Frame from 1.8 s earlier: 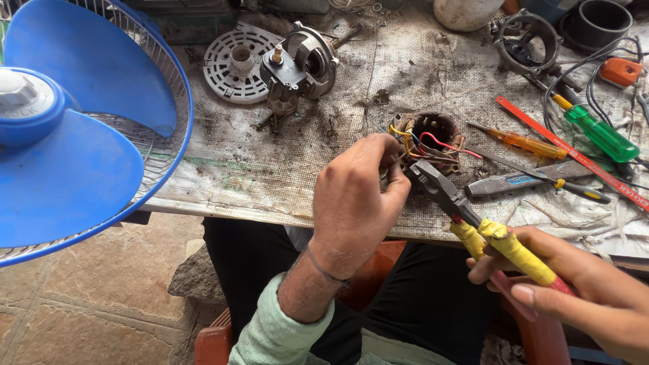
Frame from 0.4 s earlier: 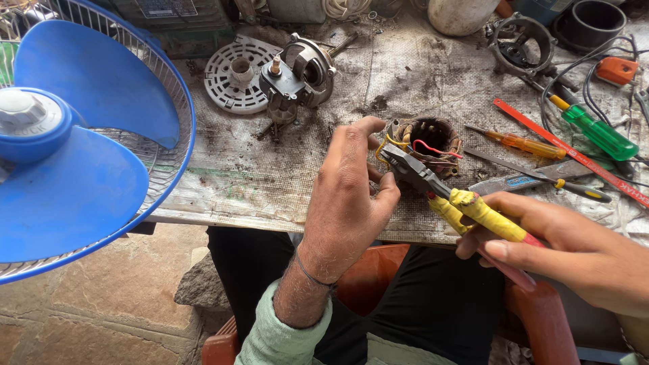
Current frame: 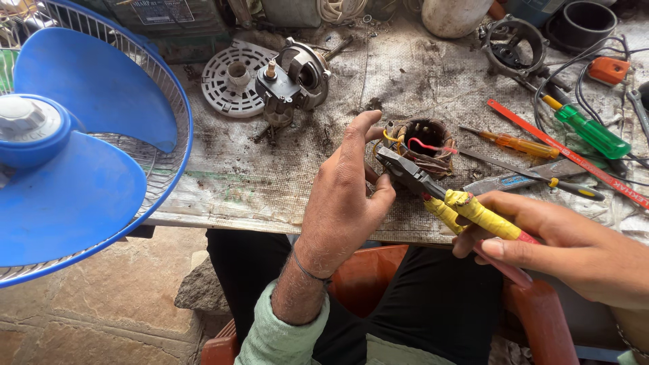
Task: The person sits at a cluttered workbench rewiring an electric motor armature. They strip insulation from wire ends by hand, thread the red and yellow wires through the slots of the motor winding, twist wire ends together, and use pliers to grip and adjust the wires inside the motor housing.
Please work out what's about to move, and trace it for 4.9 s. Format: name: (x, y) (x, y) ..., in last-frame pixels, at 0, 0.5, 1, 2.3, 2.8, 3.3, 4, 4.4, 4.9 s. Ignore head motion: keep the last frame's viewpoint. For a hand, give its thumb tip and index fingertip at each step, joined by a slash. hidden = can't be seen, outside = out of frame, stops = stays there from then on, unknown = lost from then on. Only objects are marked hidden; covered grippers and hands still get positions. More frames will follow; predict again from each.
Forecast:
pliers with red and yellow taped handles: (449, 205) (444, 199) (447, 201) (441, 214) (548, 229) (605, 142) (642, 125) (636, 145) (635, 176)
motor stator with red and yellow wires: (422, 149) (422, 149) (423, 148) (423, 150) (423, 150) (427, 150) (421, 144) (418, 140) (421, 133)
left hand: (384, 180)/(374, 110) (386, 183)/(372, 111) (390, 180)/(375, 110) (335, 153)/(336, 145) (384, 170)/(382, 151) (432, 198)/(441, 177) (429, 186)/(431, 169) (424, 182)/(423, 165) (429, 179)/(429, 158)
right hand: (484, 244)/(461, 222) (481, 234)/(462, 217) (478, 236)/(470, 226) (468, 251)/(447, 244) (581, 277)/(574, 253) (587, 173)/(607, 168) (614, 138)/(624, 111) (597, 138)/(581, 145) outside/(641, 145)

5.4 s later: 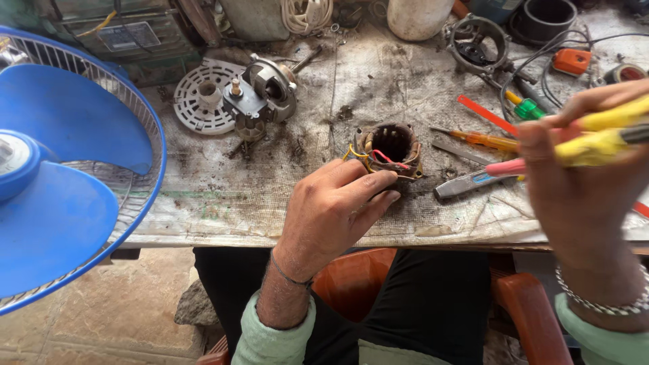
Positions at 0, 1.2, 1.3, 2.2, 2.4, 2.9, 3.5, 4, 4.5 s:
pliers with red and yellow taped handles: (588, 137) (572, 99) (561, 96) (532, 111) stops
motor stator with red and yellow wires: (388, 152) (385, 149) (384, 149) (386, 142) (386, 141) (388, 138) (386, 138) (388, 136) (394, 135)
left hand: (395, 198)/(392, 178) (385, 189)/(386, 168) (385, 185)/(387, 165) (389, 172)/(397, 146) (373, 173)/(377, 134) (377, 149)/(382, 125) (354, 127)/(351, 132) (360, 119)/(350, 125) (343, 121)/(374, 108)
right hand: (517, 132)/(563, 120) (520, 130)/(584, 99) (527, 126)/(579, 92) (405, 164)/(405, 149) (406, 166)/(407, 151) (409, 162)/(405, 147) (414, 161)/(399, 144) (405, 155)/(406, 146) (410, 156)/(409, 141)

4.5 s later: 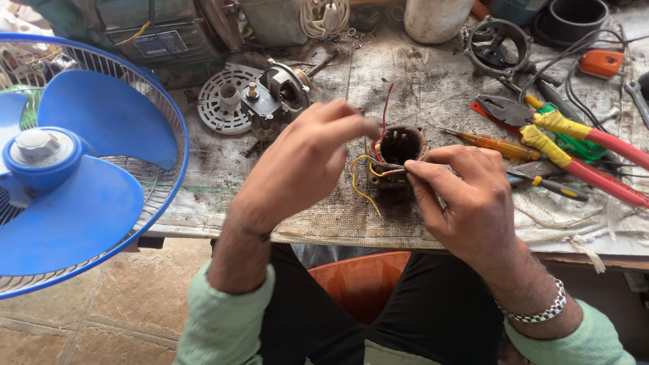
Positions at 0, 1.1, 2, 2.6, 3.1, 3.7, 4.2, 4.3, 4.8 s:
motor stator with red and yellow wires: (399, 157) (397, 158) (399, 148) (399, 149) (406, 152) (406, 150) stops
left hand: (345, 144)/(376, 132) (349, 157)/(360, 144) (376, 173)/(391, 155) (390, 170)/(400, 161) (389, 177)/(407, 161) (396, 173)/(406, 159) (386, 170)/(399, 149) stops
right hand: (413, 180)/(412, 166) (411, 179)/(406, 164) (417, 172)/(426, 157) (421, 170)/(423, 161) (422, 173)/(428, 163) (425, 174)/(418, 162) (428, 172)/(420, 161) (425, 171)/(418, 161) (415, 168)/(414, 153)

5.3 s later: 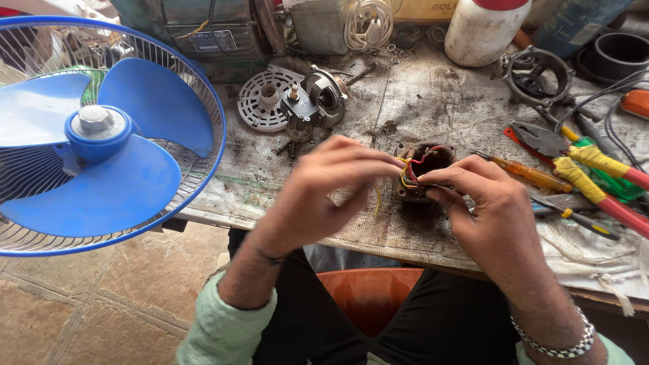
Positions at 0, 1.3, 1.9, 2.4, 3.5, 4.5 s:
left hand: (379, 186)/(402, 171) (400, 115)/(394, 122) (403, 125)/(409, 115) (408, 116)/(409, 102) (402, 129)/(405, 121) (402, 140)/(404, 129)
right hand: (433, 195)/(425, 176) (441, 186)/(429, 170) stops

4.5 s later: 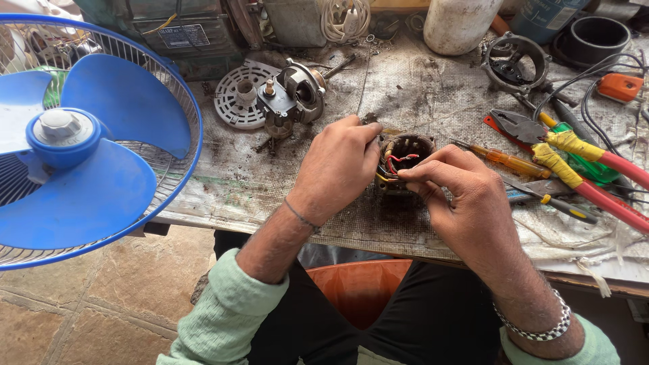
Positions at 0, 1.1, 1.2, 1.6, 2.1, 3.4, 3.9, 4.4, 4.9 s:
motor stator with red and yellow wires: (405, 163) (404, 161) (404, 160) (403, 162) (405, 161) (408, 158) (410, 153) (413, 144) (413, 146)
left hand: (376, 143)/(378, 130) (391, 193)/(398, 142) (389, 201)/(393, 137) (372, 148)/(385, 133) (370, 153)/(385, 137) (384, 151)/(384, 143) (396, 184)/(405, 165) (400, 169)/(402, 167) (396, 167)/(407, 164)
right hand: (416, 188)/(401, 172) (415, 185)/(401, 172) (415, 185)/(402, 171) (414, 187)/(401, 171) (414, 187)/(400, 172) (415, 184)/(403, 169) (420, 178)/(411, 163) (418, 166)/(418, 151) (422, 169)/(422, 153)

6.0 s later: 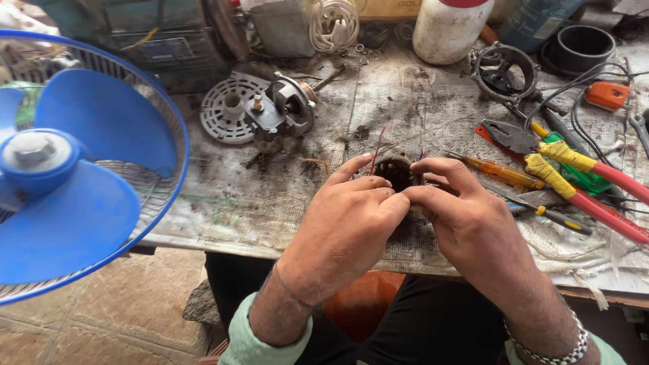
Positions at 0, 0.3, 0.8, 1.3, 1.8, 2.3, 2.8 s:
motor stator with red and yellow wires: (392, 185) (395, 160) (398, 144) (393, 125) (394, 112) (402, 115) (404, 117)
left hand: (393, 214)/(395, 214) (390, 196)/(393, 186) (391, 183)/(400, 166) (389, 160)/(394, 148) (385, 154)/(392, 140) (388, 149)/(400, 135) (392, 153)/(404, 138)
right hand: (422, 210)/(405, 192) (435, 202)/(403, 173) (436, 182)/(408, 153) (429, 161)/(407, 138) (425, 152)/(407, 133) (433, 145)/(418, 130) (438, 147)/(424, 134)

